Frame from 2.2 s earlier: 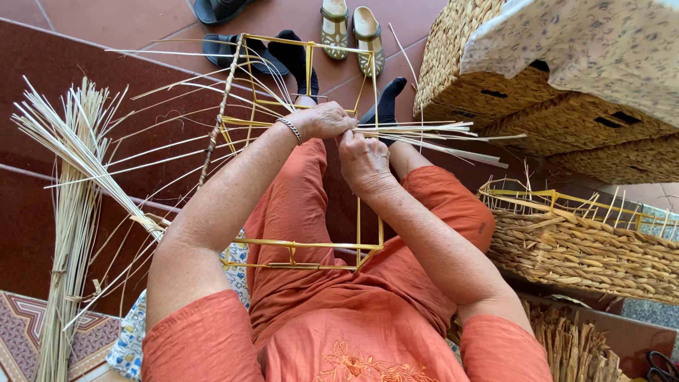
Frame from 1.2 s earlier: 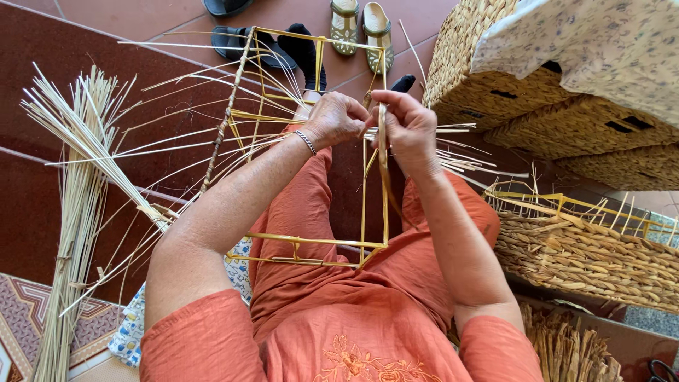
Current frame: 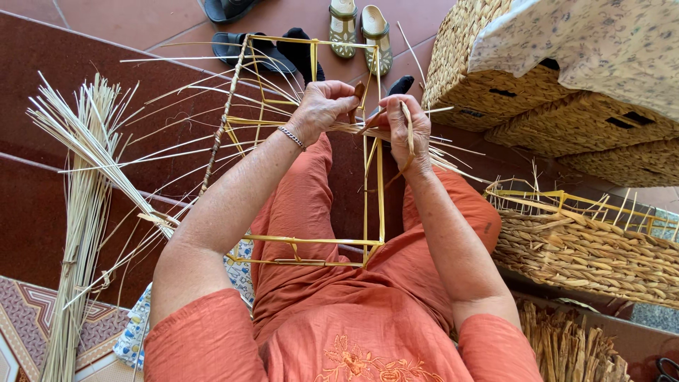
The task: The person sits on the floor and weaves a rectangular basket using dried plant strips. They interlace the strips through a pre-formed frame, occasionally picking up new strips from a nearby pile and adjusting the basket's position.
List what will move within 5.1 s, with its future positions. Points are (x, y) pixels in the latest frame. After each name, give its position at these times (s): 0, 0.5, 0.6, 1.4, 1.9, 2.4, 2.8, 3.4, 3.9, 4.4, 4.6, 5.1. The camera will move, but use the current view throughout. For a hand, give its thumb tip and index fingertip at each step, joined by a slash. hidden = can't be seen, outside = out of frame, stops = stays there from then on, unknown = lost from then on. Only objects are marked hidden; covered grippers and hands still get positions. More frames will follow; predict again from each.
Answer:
yellow wire basket frame with thin sticks: (296, 151) (296, 150) (296, 150) (294, 151) (291, 151) (292, 147) (297, 146) (309, 143) (278, 125) (34, 233) (4, 290) (34, 325)
short brown dried strip: (407, 138) (402, 132) (402, 131) (371, 139) (363, 125) (352, 117) (353, 117) (358, 111) (333, 95) hidden hidden hidden
left hand: (365, 95)/(367, 89) (378, 122)/(378, 123) (384, 115)/(381, 121) (362, 117)/(365, 113) (362, 114)/(357, 111) (339, 111)/(335, 107) (257, 98)/(240, 80) (252, 102)/(239, 120) (193, 99)/(213, 116) outside outside outside
right hand: (383, 90)/(372, 91) (375, 80)/(367, 70) (372, 86)/(373, 67) (357, 115)/(367, 96) (360, 113)/(363, 114) (366, 121)/(373, 122) (370, 123)/(373, 115) (374, 116)/(373, 112) (359, 119)/(356, 114) (325, 124)/(320, 121) (327, 131)/(323, 129) (309, 146)/(304, 145)

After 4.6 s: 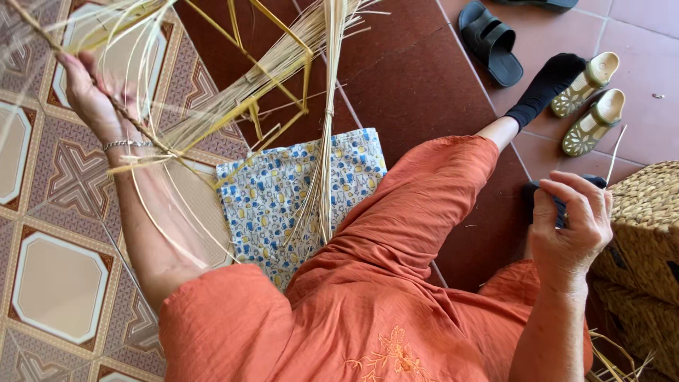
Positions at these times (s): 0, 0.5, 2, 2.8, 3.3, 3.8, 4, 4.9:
yellow wire basket frame with thin sticks: (191, 69) (274, 165) stops
partly woven rectangular basket: hidden hidden outside outside outside (555, 331) (568, 332) (598, 329)
left hand: (44, 37)/(92, 44) (151, 107)/(114, 91) (431, 236)/(440, 231) outside (496, 347)/(553, 321) (450, 268)/(487, 231) (446, 265)/(478, 232) (515, 155)/(513, 158)
right hand: (542, 193)/(544, 191) (509, 187)/(509, 184) outside outside outside (538, 378)/outside (558, 380)/outside (517, 269)/(533, 261)

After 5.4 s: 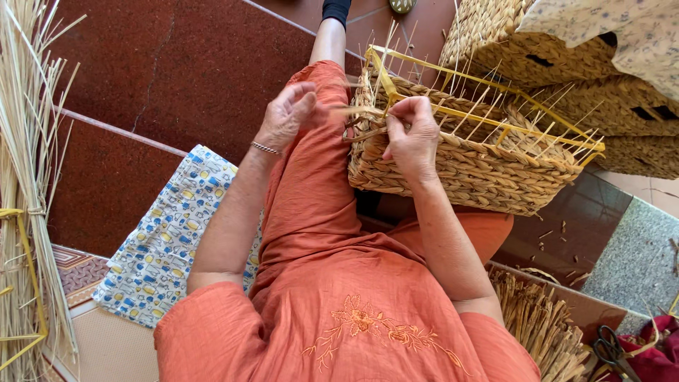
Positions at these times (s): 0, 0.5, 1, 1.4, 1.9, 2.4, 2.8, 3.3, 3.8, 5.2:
partly woven rectangular basket: (467, 140) (467, 140) (467, 139) (468, 139) (472, 146) (442, 191) (439, 194) (439, 182) (431, 172) (432, 173)
left hand: (305, 81)/(311, 90) (368, 147)/(370, 99) (345, 109)/(336, 109) (341, 75)/(336, 50) (370, 113)/(356, 66) (356, 201)/(356, 154) (355, 195)/(357, 161) (416, 239)/(426, 224) (452, 221)/(454, 208) (411, 215)/(418, 210)
right hand: (389, 114)/(397, 109) (390, 114)/(398, 107) (391, 114)/(394, 111) (383, 107)/(400, 113) (607, 152)/(634, 176) (539, 226)/(546, 219) (492, 233)/(503, 227) (499, 222)/(505, 218) (491, 222)/(492, 213) (480, 211)/(484, 214)

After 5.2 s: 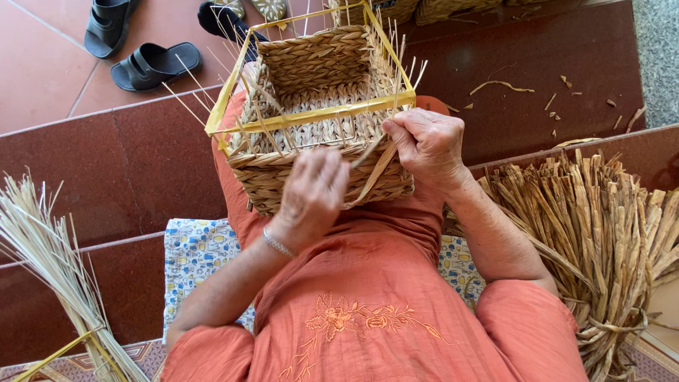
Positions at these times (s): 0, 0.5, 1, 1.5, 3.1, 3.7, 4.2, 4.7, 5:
partly woven rectangular basket: (320, 119) (318, 118) (334, 134) (333, 145) (331, 115) (327, 113) stops
long dried plant strip: hidden hidden hidden (568, 262) hidden (280, 177) (300, 166) (276, 164) (265, 160)
left hand: (340, 166)/(340, 157) (310, 167)/(304, 163) (301, 171)/(297, 162) (288, 190)/(278, 180) unknown
right hand: (383, 121)/(391, 122) (412, 127)/(424, 93) (410, 162)/(415, 135) (538, 223)/(541, 223) (404, 110)/(409, 100) (407, 132)/(414, 129) (402, 104)/(411, 91) (393, 118)/(385, 114) (397, 139)/(383, 127)

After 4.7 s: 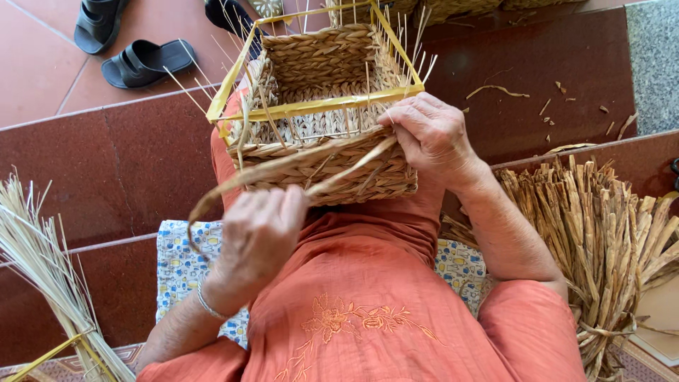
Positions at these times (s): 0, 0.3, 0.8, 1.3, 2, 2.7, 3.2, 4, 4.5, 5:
partly woven rectangular basket: (321, 115) (318, 116) (320, 114) (318, 112) (317, 113) (323, 119) (331, 138) (325, 132) (301, 144) (311, 151)
long dried plant strip: (271, 168) (259, 163) (291, 157) (268, 168) (345, 144) (311, 154) (316, 147) (308, 117) (270, 132) (280, 143)
left hand: (301, 202)/(296, 202) (299, 208)/(291, 209) (327, 237)/(340, 219) (374, 110)/(365, 107) (344, 160)/(330, 133) (276, 170)/(252, 174) (259, 150)/(241, 152) (242, 118)/(221, 131) (215, 152)/(203, 164) (229, 173)/(219, 161)
right hand: (390, 122)/(383, 117) (394, 143)/(381, 131) (388, 133)/(386, 119) (403, 133)/(388, 123) (376, 140)/(374, 127) (448, 120)/(450, 97) (427, 153)/(435, 120) (407, 132)/(420, 100) (478, 214)/(479, 213) (492, 233)/(498, 235)

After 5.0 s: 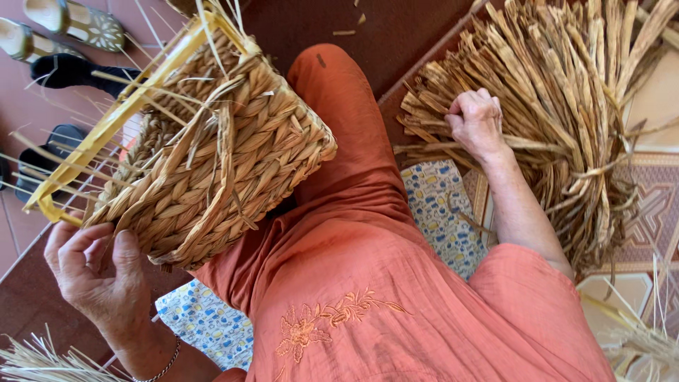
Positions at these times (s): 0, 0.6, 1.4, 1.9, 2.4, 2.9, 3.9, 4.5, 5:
partly woven rectangular basket: (207, 154) (183, 129) (199, 140) (199, 140) (199, 140) (185, 115) (194, 120) (192, 120) (200, 117)
long dried plant strip: (520, 143) (438, 114) (430, 163) (380, 208) outside (9, 186) (108, 151) (75, 135) (173, 141)
left hand: (126, 231)/(108, 227) (267, 157)/(250, 141) (348, 172)/(351, 164) (239, 247)/(239, 243) outside (147, 122)/(131, 121) (260, 166)/(240, 145) (191, 155)/(177, 140) (240, 104)/(229, 109)
right hand: (445, 115)/(450, 115) (399, 83)/(409, 81) (415, 187)/(441, 142) (509, 159)/(557, 130) (472, 71)/(492, 42) (216, 42)/(211, 33) (234, 60)/(225, 43) (235, 96)/(224, 87) (232, 84)/(227, 74)

